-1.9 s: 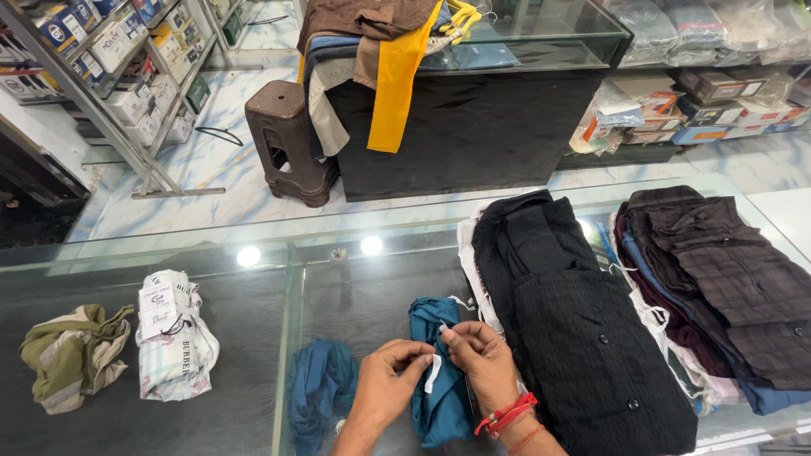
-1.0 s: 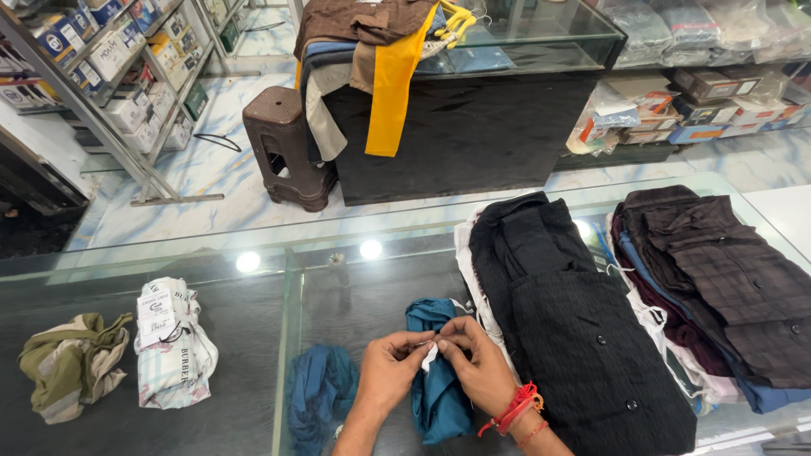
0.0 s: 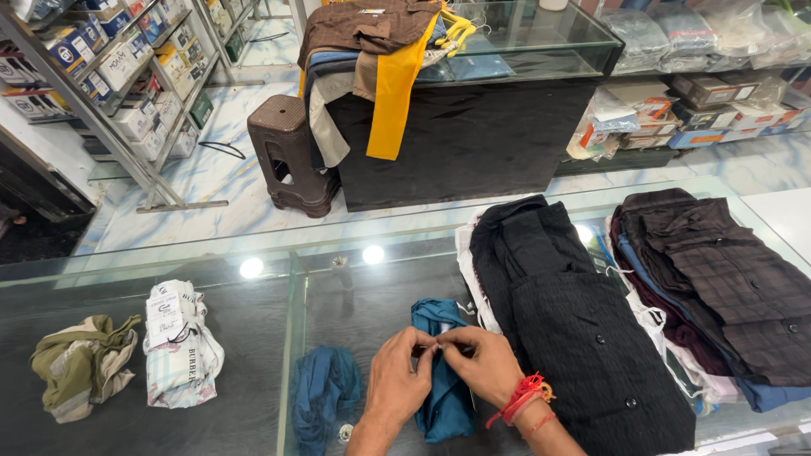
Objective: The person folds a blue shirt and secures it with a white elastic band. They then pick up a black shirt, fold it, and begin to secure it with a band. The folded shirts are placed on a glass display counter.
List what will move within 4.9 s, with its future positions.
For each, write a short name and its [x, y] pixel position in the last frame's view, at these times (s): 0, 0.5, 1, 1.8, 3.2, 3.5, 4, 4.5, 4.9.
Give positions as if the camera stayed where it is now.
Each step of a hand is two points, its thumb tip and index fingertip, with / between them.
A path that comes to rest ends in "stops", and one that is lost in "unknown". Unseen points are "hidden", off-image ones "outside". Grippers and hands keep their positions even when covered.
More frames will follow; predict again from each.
white tie band: [440, 339] [443, 350] [438, 349] [432, 353] [435, 354] [437, 355] [425, 347] stops
left hand: [431, 347]/[427, 344] [433, 344]/[430, 342] [435, 342]/[430, 340] [416, 348]/[408, 343] [424, 352]/[423, 345] [426, 352]/[426, 341] [419, 347]/[419, 332] [422, 350]/[416, 341] [424, 340]/[426, 340]
right hand: [444, 345]/[441, 338] [444, 359]/[440, 352] [442, 356]/[444, 348] [448, 356]/[449, 356] [440, 362]/[448, 354] [448, 365]/[450, 355] [436, 350]/[431, 356] [443, 342]/[439, 352] [441, 351]/[435, 351]

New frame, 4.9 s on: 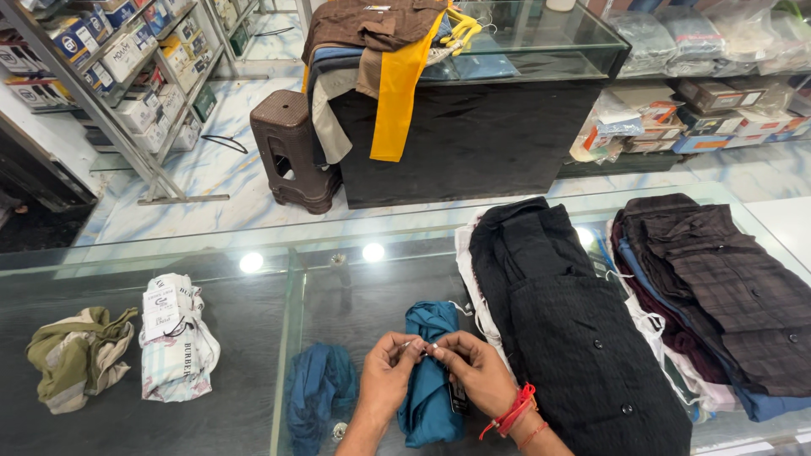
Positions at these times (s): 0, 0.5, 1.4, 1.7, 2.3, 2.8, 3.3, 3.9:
left hand: [421, 340]/[423, 340] [417, 354]/[420, 343] [425, 358]/[420, 341] [430, 356]/[428, 340] [430, 354]/[426, 344] [425, 351]/[425, 345] stops
right hand: [438, 352]/[432, 352] [432, 348]/[439, 348] [435, 358]/[428, 348] [438, 353]/[430, 351] [439, 347]/[432, 342] [433, 345]/[443, 348] [433, 357]/[443, 333] [449, 353]/[439, 346]

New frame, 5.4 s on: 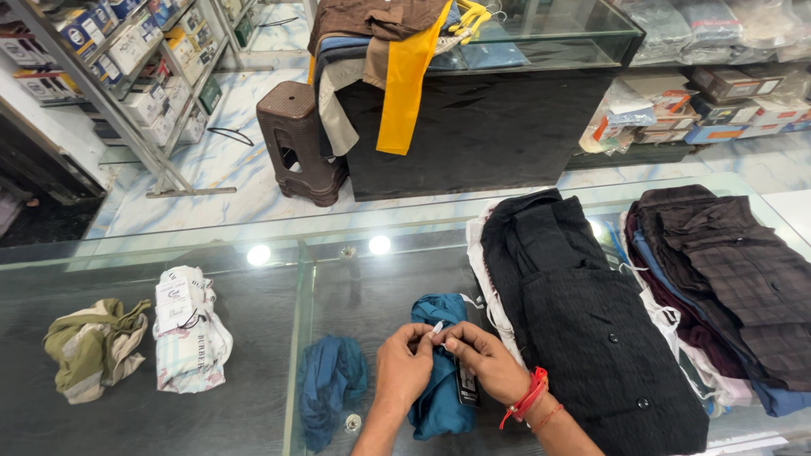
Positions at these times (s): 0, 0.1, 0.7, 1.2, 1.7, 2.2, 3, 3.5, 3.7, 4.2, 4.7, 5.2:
white tie band: [437, 329] [438, 330] [429, 331] [434, 338] [441, 343] [438, 340] [441, 336] [437, 340] [439, 338] [441, 339] [445, 344] [449, 349]
left hand: [430, 332]/[432, 330] [430, 333]/[429, 332] [427, 337]/[432, 336] [430, 346]/[434, 342] [434, 347]/[437, 342] [438, 346]/[432, 320] [434, 340]/[434, 338] [433, 340]/[434, 337] [434, 343]/[433, 339] [433, 341]/[433, 338] [436, 343]/[436, 337] [442, 346]/[443, 344]

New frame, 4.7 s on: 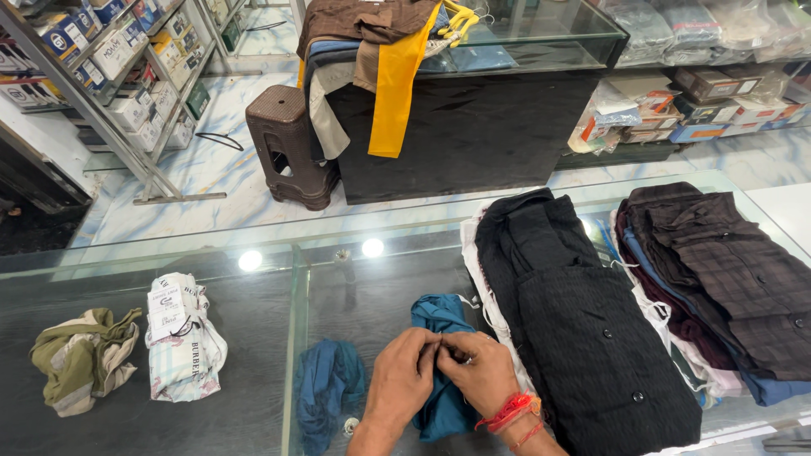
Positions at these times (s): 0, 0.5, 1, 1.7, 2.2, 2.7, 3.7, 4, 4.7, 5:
white tie band: [441, 344] [445, 349] [446, 355] [443, 351] [440, 351] [444, 354] [438, 361] [437, 360] [438, 354] [440, 350]
left hand: [433, 343]/[433, 337] [439, 346]/[440, 344] [438, 348]/[441, 348] [432, 346]/[433, 347] [434, 350]/[434, 350] [433, 349]/[435, 351] [429, 354]/[430, 357] [427, 357]/[428, 361] [435, 365]/[433, 358] [434, 357]/[435, 346]
right hand: [441, 353]/[440, 337] [444, 347]/[438, 347] [442, 367]/[438, 361] [440, 355]/[452, 349] [449, 347]/[459, 335] [441, 364]/[455, 341] [434, 377]/[450, 344] [431, 365]/[451, 347] [443, 358]/[449, 340] [446, 351]/[453, 340]

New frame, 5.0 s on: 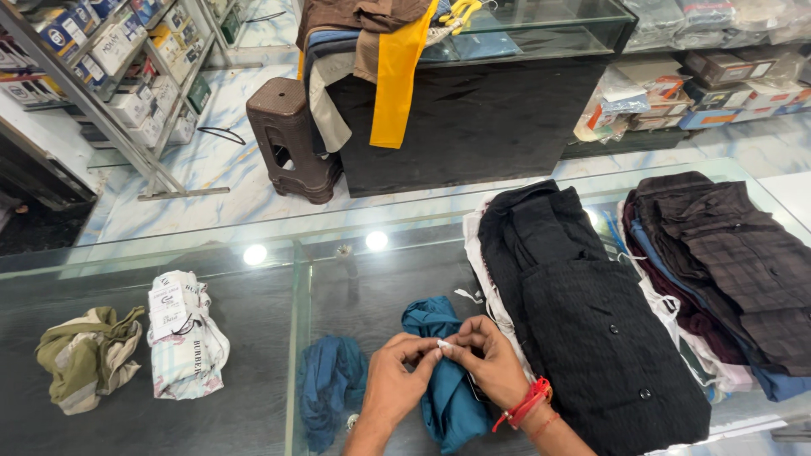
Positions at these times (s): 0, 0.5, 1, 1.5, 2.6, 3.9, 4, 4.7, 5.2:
rolled teal blue shirt: [444, 376] [440, 364] [437, 363] [440, 362] [438, 344] [425, 330] stops
white tie band: [444, 345] [442, 331] [427, 327] [433, 331] [423, 308] [415, 298] stops
left hand: [438, 352]/[439, 342] [434, 325]/[434, 325] [422, 333]/[421, 335] [424, 334]/[420, 334] [420, 312]/[418, 314] [414, 306]/[418, 300] [414, 308]/[418, 300] [414, 309]/[419, 300] [419, 307]/[412, 289]
right hand: [450, 346]/[457, 334] [442, 337]/[440, 331] [444, 331]/[442, 337] [448, 340]/[453, 333] [438, 308]/[437, 318] [427, 307]/[423, 304] stops

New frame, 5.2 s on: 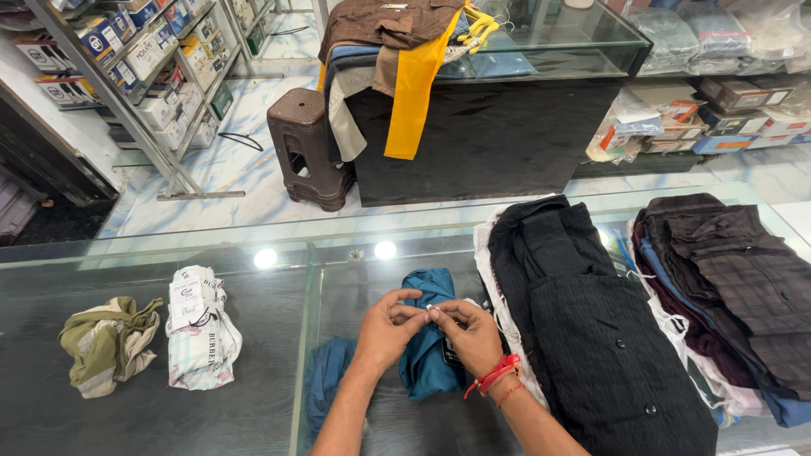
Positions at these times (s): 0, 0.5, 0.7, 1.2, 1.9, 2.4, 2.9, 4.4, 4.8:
rolled teal blue shirt: [428, 337] [429, 337] [429, 338] [430, 337] [434, 337] [434, 344] [430, 344] [347, 331] [311, 336]
white tie band: [428, 308] [429, 308] [430, 306] [426, 306] [437, 308] [432, 317] [424, 319] [347, 318] [308, 318]
left hand: [426, 315]/[421, 297] [425, 311]/[428, 308] [425, 314]/[427, 310] [424, 309]/[426, 305] [424, 312]/[427, 304] [425, 313]/[430, 311] [420, 312]/[424, 311] [341, 325]/[323, 303] [296, 326]/[279, 306]
right hand: [435, 315]/[431, 312] [434, 312]/[431, 312] [433, 308]/[431, 309] [432, 311]/[429, 306] [433, 311]/[434, 302] [432, 329]/[433, 327] [429, 318]/[427, 311] [357, 326]/[361, 295] [307, 328]/[321, 297]

